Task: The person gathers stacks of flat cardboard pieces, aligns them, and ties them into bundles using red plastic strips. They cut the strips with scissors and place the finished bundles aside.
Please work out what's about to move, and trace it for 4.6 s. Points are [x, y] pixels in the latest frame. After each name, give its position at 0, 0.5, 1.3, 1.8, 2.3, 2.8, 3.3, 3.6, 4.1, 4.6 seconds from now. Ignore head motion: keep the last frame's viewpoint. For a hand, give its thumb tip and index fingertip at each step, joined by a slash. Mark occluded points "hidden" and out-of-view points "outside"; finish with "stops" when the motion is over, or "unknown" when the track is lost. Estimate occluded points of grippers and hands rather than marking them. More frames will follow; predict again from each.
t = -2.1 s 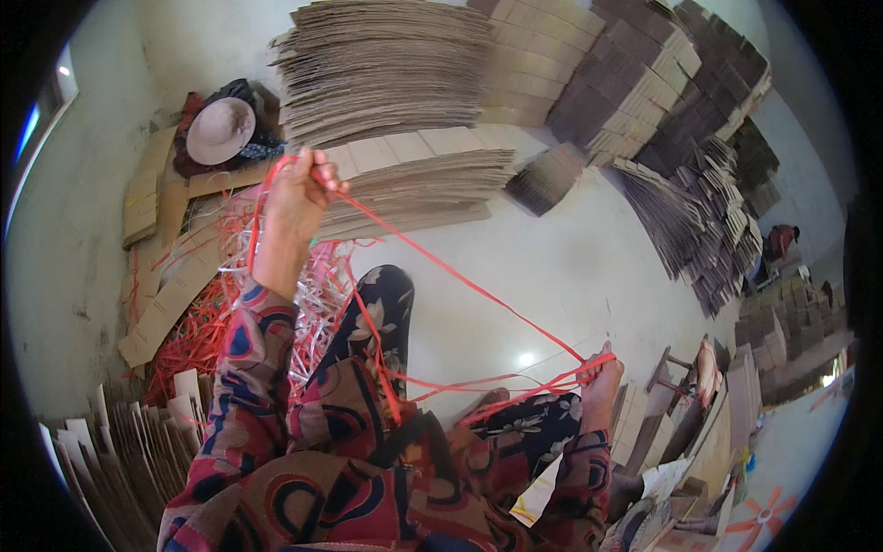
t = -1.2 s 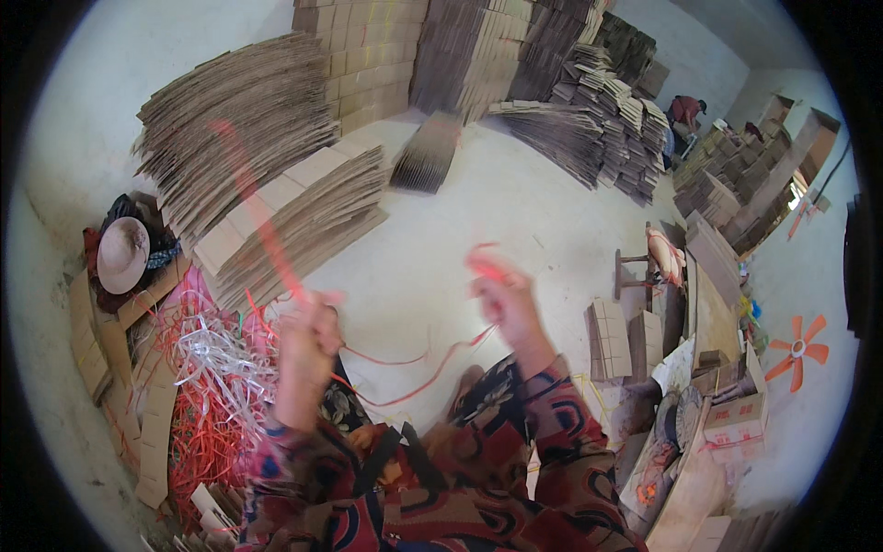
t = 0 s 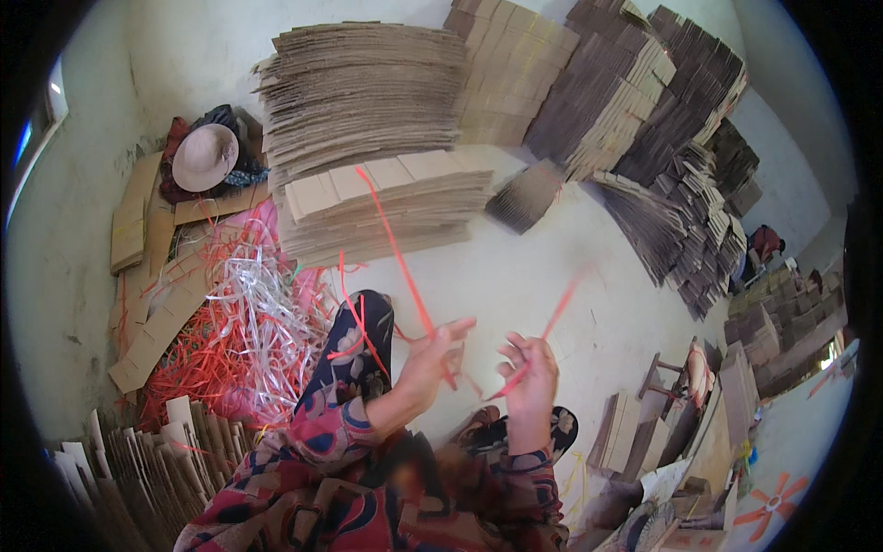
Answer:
red plastic strip with frayed end: [419, 306] [429, 327] [424, 344] [417, 337] [616, 202] [670, 341] [519, 330] [491, 326] [507, 324] [507, 324]
red plastic strip: [544, 335] [482, 317] [441, 325] [437, 323] [604, 252] [640, 361] [468, 377] [444, 376] [465, 370] [465, 370]
left hand: [441, 323]/[468, 326] [457, 333]/[469, 324] [414, 255]/[427, 270] [390, 220]/[403, 240] outside [537, 167]/[542, 179] [436, 227]/[439, 234] [430, 237]/[432, 242] [425, 275]/[409, 253] [448, 305]/[456, 286]
right hand: [533, 340]/[523, 342] [477, 342]/[469, 355] [453, 365]/[457, 373] [447, 365]/[450, 371] [686, 359]/[682, 352] [744, 496]/[745, 494] [565, 435]/[560, 448] [530, 417]/[526, 432] [547, 415]/[557, 413] [440, 507]/[439, 514]

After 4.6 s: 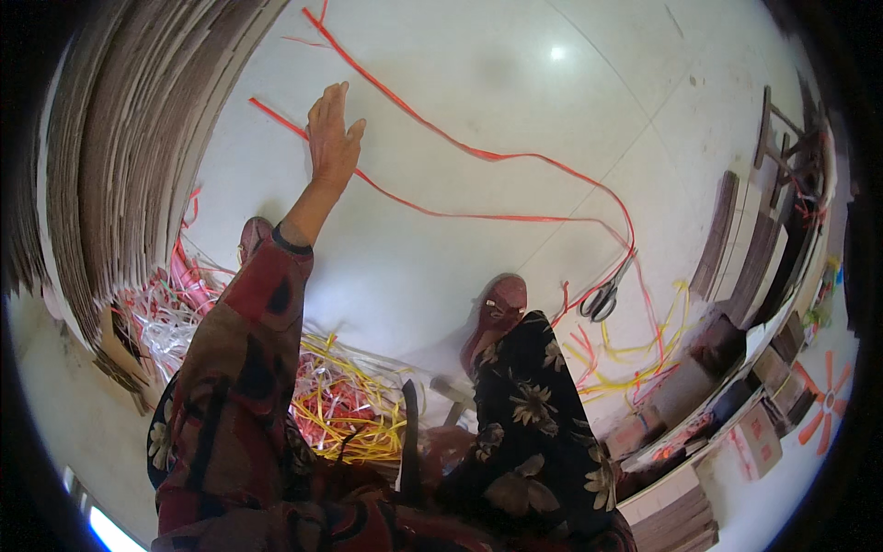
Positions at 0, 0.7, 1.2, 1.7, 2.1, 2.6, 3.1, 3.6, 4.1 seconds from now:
red plastic strip with frayed end: [490, 156] [521, 162] [501, 159] [488, 142] stops
stack of flat cardboard pieces: [117, 152] [117, 152] [117, 152] [117, 152] [117, 152] [117, 152] [117, 152] [106, 118] [92, 131]
small wooden stool: [450, 411] [405, 407] [402, 386] [383, 372] stops
left hand: [359, 124]/[345, 84] [399, 124]/[412, 88] [400, 135]/[417, 114] [237, 110]/[259, 49] unknown
right hand: [505, 406]/[507, 411] [437, 420]/[434, 426] [420, 408]/[416, 413] [590, 307]/[583, 312] [268, 84]/[290, 50] [180, 161]/[202, 137] [162, 139]/[179, 119] [148, 123]/[163, 112] [135, 124]/[156, 107]

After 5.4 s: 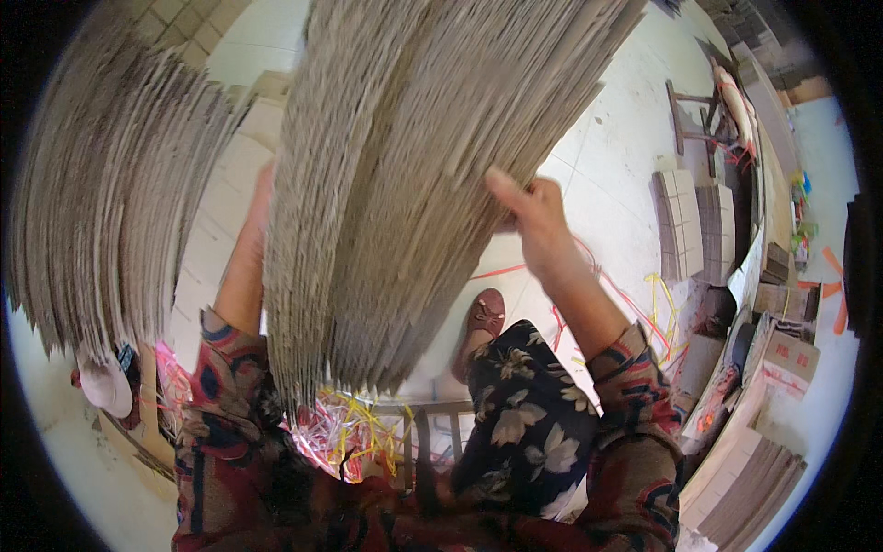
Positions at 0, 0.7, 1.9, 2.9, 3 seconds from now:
stack of flat cardboard pieces: [407, 172] [425, 216] [440, 188] [493, 125] [491, 126]
left hand: [322, 151]/[337, 155] [390, 238]/[371, 202] [385, 193]/[367, 135] [381, 70]/[368, 34] [378, 72]/[364, 36]
right hand: [490, 174]/[476, 176] [458, 236]/[472, 220] [463, 244]/[474, 205] [583, 130]/[595, 95] [583, 132]/[596, 97]

